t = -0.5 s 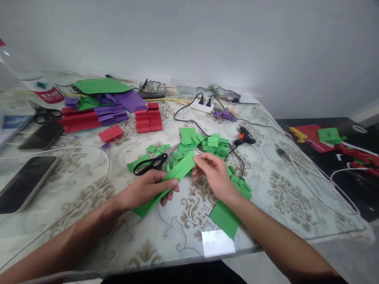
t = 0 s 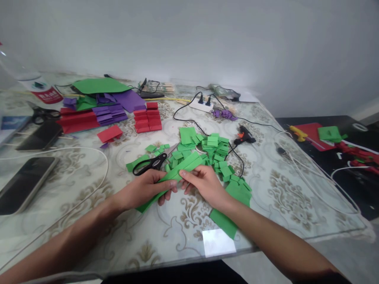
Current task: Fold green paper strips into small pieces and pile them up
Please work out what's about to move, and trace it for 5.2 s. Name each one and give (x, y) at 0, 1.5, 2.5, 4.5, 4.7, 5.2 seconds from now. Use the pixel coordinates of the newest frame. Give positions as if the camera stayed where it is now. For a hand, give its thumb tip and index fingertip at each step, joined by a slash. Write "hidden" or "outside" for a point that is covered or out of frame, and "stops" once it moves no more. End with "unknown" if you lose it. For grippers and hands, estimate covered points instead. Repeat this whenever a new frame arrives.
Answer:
long green paper strip: (170, 180) (169, 182) (166, 186) (184, 209) (185, 211) (186, 216)
left hand: (178, 182)/(174, 193) (178, 180)/(173, 189) (179, 181)/(173, 189) (178, 177)/(169, 187) (178, 180)/(171, 191) (181, 186)/(174, 198)
right hand: (178, 173)/(183, 181) (175, 176)/(177, 186) (185, 164)/(189, 171) unknown

